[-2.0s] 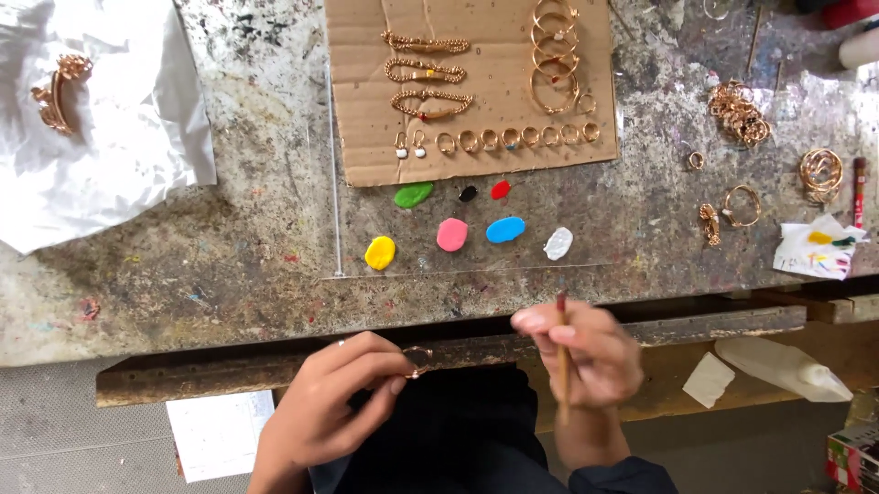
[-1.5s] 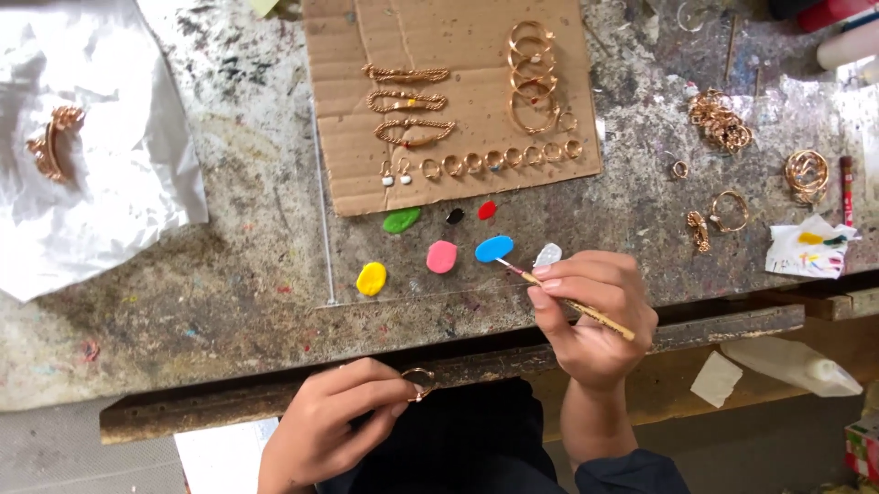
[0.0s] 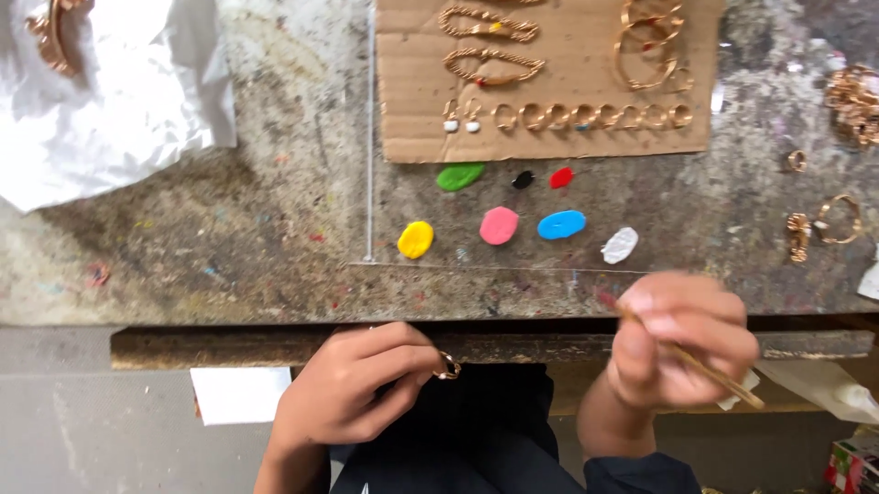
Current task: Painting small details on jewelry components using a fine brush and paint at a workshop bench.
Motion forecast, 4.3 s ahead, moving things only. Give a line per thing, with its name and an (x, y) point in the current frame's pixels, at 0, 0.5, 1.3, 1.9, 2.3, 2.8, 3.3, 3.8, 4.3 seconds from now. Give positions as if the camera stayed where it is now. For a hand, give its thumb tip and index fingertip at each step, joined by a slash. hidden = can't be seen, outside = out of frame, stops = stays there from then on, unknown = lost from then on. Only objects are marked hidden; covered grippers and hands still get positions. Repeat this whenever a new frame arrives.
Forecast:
fine brush with wooden handle: (670, 346) (535, 385) (524, 384) (523, 384) (524, 385) stops
right hand: (633, 324)/(669, 327) (482, 377)/(495, 383) (471, 373)/(481, 378) (474, 379)/(481, 376) (475, 377)/(483, 376) (477, 379)/(483, 378) (481, 384)/(483, 376) (480, 384)/(485, 380) (480, 385)/(487, 384)

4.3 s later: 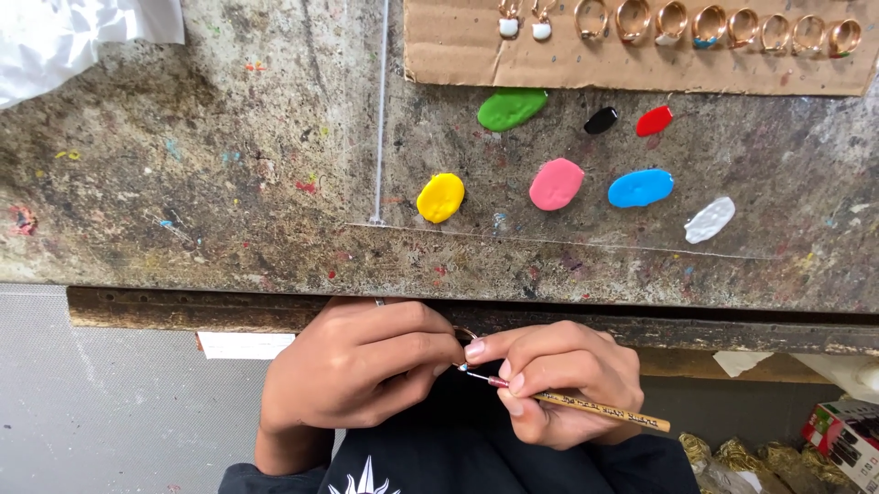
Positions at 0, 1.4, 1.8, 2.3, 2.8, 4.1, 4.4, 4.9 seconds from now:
fine brush with wooden handle: (569, 399) (576, 395) (576, 396) (601, 423) (759, 303) (576, 400) (570, 399) (568, 399)
small gold hoop bangle: (464, 346) (465, 353) (467, 352) (470, 345) (462, 349) (476, 330) stops
left hand: (438, 358)/(462, 352) (446, 372)/(461, 365) (446, 374)/(461, 366) (454, 376)/(465, 360) (454, 384)/(458, 364) (469, 353)/(469, 337) stops
right hand: (507, 386)/(515, 385) (515, 391)/(521, 382) (514, 389)/(520, 381) (553, 420)/(564, 406) (685, 239)/(695, 253) (514, 360)/(522, 365) (510, 361)/(517, 363) (508, 364)/(514, 362)

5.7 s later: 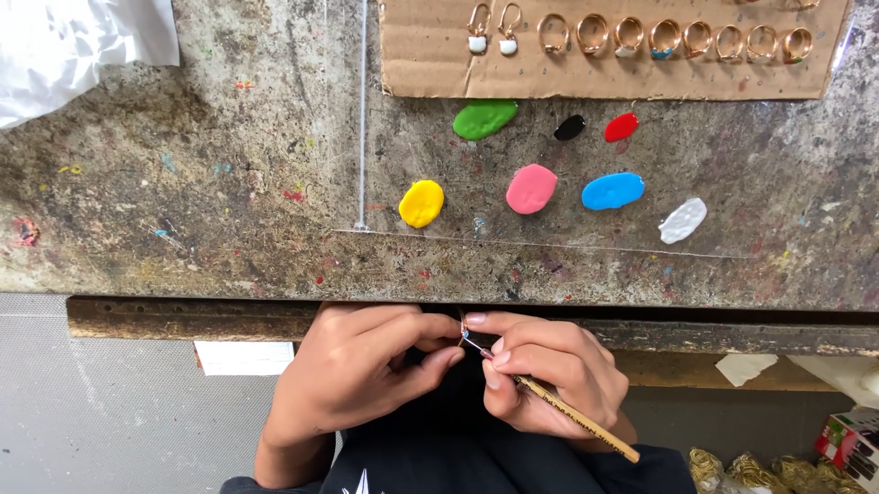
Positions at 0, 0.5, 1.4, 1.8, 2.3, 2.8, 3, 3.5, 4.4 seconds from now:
fine brush with wooden handle: (551, 398) (552, 398) (550, 400) (551, 401) (557, 408) (587, 419) (678, 354) (701, 295) (567, 415)
left hand: (456, 354)/(456, 333) (455, 353)/(455, 335) (456, 355)/(458, 336) (454, 354)/(456, 335) (452, 357)/(454, 340) (439, 362)/(443, 352) (439, 369)/(437, 362) (432, 371)/(446, 354) (440, 367)/(445, 353)
right hand: (491, 360)/(500, 363) (491, 363)/(498, 364) (491, 365)/(502, 365) (489, 362)/(501, 366) (496, 378)/(511, 370) (544, 389)/(548, 383) (629, 290)/(644, 307) (642, 245)/(659, 257) (503, 398)/(518, 407)

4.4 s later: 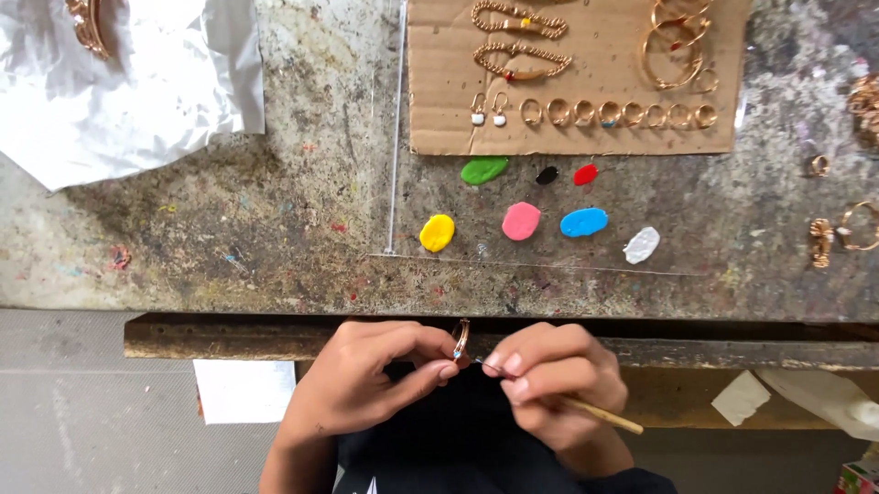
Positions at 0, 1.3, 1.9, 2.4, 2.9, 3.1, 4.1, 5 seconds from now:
fine brush with wooden handle: (558, 395) (541, 391) stops
right hand: (505, 385)/(518, 392) (489, 367)/(496, 369) (492, 366)/(500, 366) (493, 367)/(503, 367) (491, 372)/(501, 369) stops

